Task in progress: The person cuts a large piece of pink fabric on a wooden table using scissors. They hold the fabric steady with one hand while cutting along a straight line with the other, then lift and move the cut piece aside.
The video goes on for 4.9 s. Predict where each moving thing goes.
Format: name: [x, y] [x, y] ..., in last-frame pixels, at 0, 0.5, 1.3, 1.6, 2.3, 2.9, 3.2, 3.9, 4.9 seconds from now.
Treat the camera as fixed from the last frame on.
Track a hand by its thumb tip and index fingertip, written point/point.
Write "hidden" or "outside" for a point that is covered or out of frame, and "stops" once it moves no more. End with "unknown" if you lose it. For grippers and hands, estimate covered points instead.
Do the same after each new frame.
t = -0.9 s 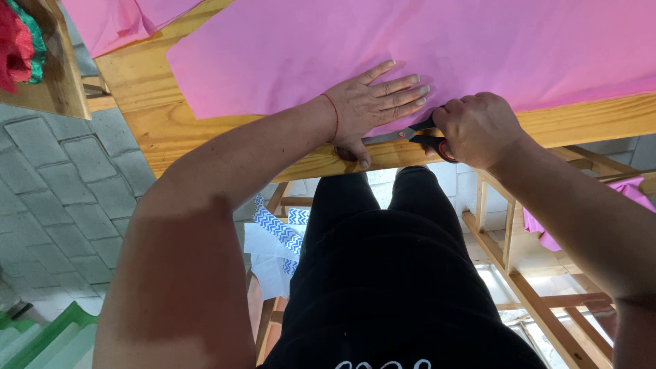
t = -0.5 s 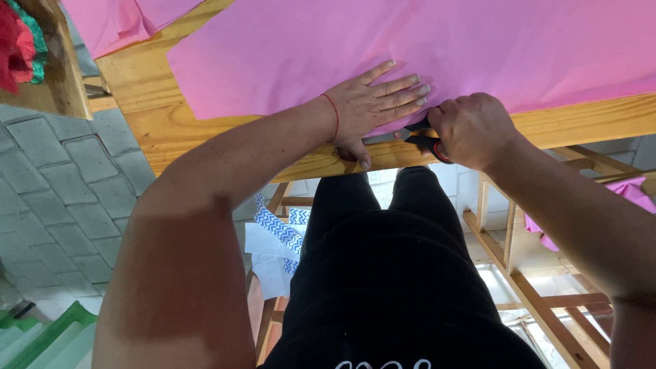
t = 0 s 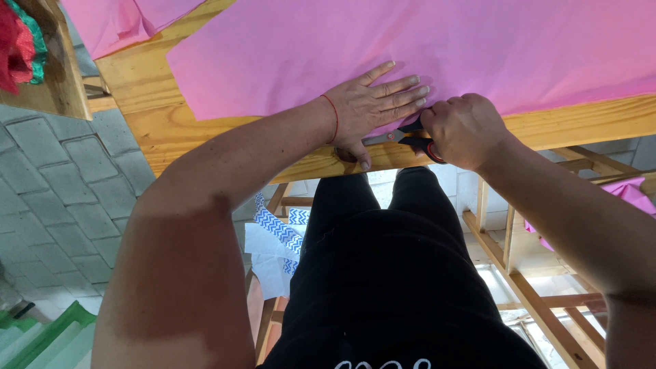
black and red scissors: [397, 136] [391, 138] [384, 140] [380, 141] [374, 144] [374, 151] [385, 171] [651, 165] outside
tapered pink fabric piece: [451, 45] [451, 45] [451, 45] [451, 45] [451, 45] [451, 45] [451, 45] [451, 45] [405, 45]
left hand: [368, 176]/[428, 101] [369, 175]/[427, 101] [371, 173]/[426, 101] [372, 175]/[426, 100] [374, 176]/[425, 99] [376, 173]/[425, 103] [385, 162]/[427, 97] [358, 153]/[357, 121] [293, 168]/[302, 148]
right hand: [413, 148]/[437, 127] [413, 140]/[432, 128] [426, 132]/[426, 135] [422, 135]/[422, 133] [416, 139]/[418, 139] [411, 142]/[411, 147] [406, 181]/[428, 170] [599, 202]/[612, 195] outside

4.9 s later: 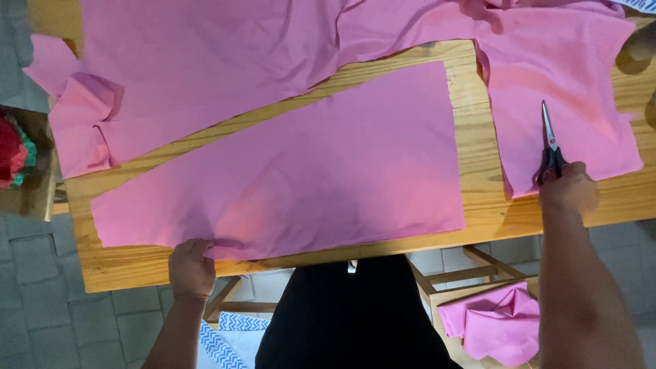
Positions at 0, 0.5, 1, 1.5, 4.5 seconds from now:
tapered pink fabric piece: [313, 172] [316, 181] [358, 146] [371, 130] [383, 152]
left hand: [202, 260]/[212, 244] [213, 257]/[216, 243] [260, 247]/[257, 231] [268, 256]/[271, 238] [186, 203]/[167, 213]
right hand: [553, 170]/[567, 172] [442, 172]/[465, 164] [512, 135]/[523, 130] [515, 145]/[520, 120] [513, 173]/[524, 159]

